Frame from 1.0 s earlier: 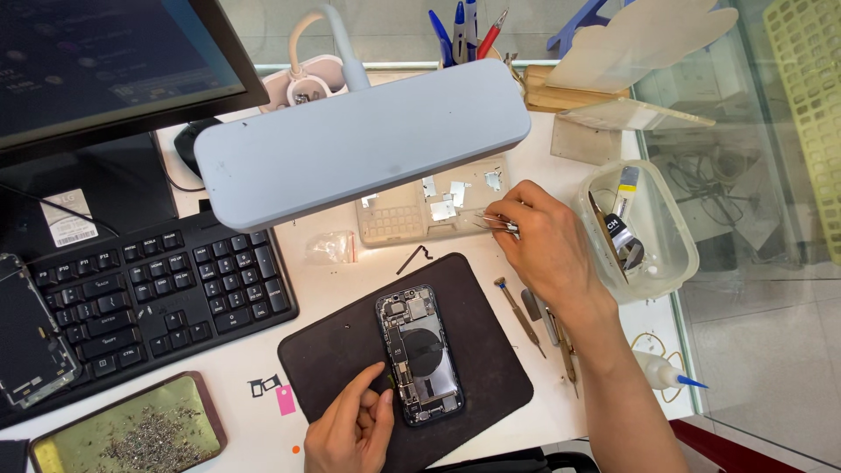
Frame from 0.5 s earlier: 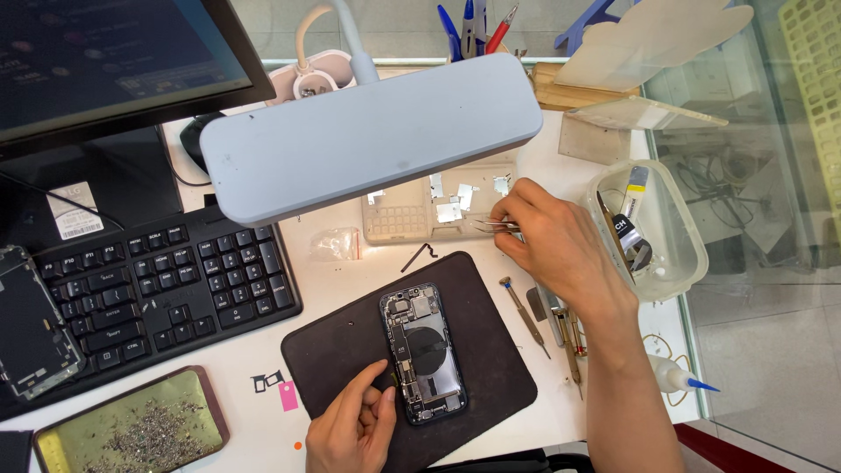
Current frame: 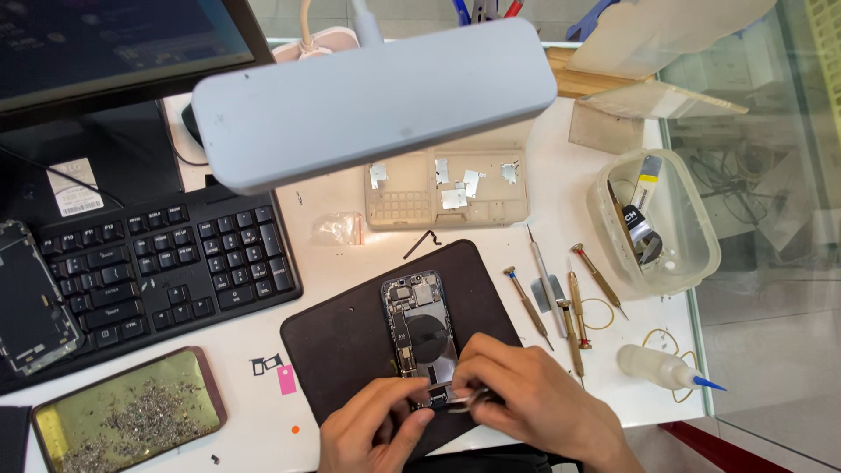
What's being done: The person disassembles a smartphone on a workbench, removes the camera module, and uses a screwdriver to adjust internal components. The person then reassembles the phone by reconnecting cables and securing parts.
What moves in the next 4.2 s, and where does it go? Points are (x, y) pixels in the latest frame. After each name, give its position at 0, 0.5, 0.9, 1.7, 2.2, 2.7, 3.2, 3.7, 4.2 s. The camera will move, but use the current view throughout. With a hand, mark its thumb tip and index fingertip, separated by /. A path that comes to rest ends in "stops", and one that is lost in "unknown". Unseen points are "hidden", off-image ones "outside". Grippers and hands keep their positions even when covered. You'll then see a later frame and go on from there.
curved metal tweezers: (470, 401) (485, 443) outside (451, 439) outside outside (465, 469) (450, 440) (460, 456)
small metal phone bracket: hidden (459, 451) outside (412, 418) (414, 438) (419, 442) (411, 429) (416, 420) (417, 418)
left hand: (425, 413)/(417, 384) (449, 438)/(449, 436) (429, 453)/(428, 463) (396, 441)/(384, 427) (405, 453)/(398, 437) (408, 444)/(403, 443) (394, 439)/(391, 429) (408, 440)/(398, 415) (413, 438)/(404, 415)
right hand: (473, 404)/(468, 386) (469, 454)/(468, 435) outside/(455, 461) (422, 422)/(416, 404) (414, 446)/(419, 424) (425, 450)/(427, 433) (421, 440)/(427, 418) (422, 424)/(418, 401) (433, 430)/(421, 404)

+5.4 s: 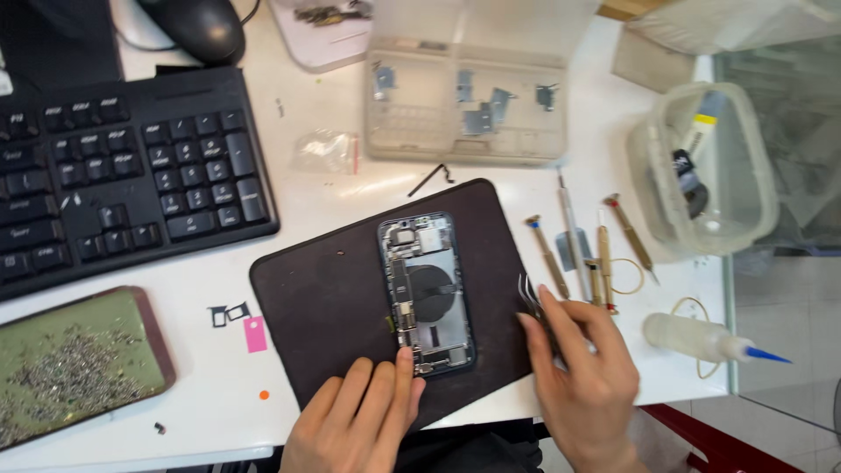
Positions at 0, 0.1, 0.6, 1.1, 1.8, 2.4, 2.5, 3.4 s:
curved metal tweezers: (536, 309) (531, 296) (557, 287) stops
brass precision screwdriver: (595, 285) (595, 285) (614, 284) (681, 262) (632, 83) (645, 103) (639, 146) (482, 358)
left hand: (416, 379)/(403, 353) (419, 379)/(403, 352) (420, 372)/(402, 346) (419, 368)/(406, 344) (414, 365)/(402, 338) (413, 362)/(406, 338) (413, 362)/(405, 338) (417, 383)/(404, 351)
right hand: (527, 323)/(545, 291) (519, 305)/(537, 276) (596, 280)/(609, 265) (651, 258)/(660, 255) (592, 104)/(686, 20) (596, 117)/(692, 35) (591, 157)/(684, 81) (461, 363)/(521, 291)

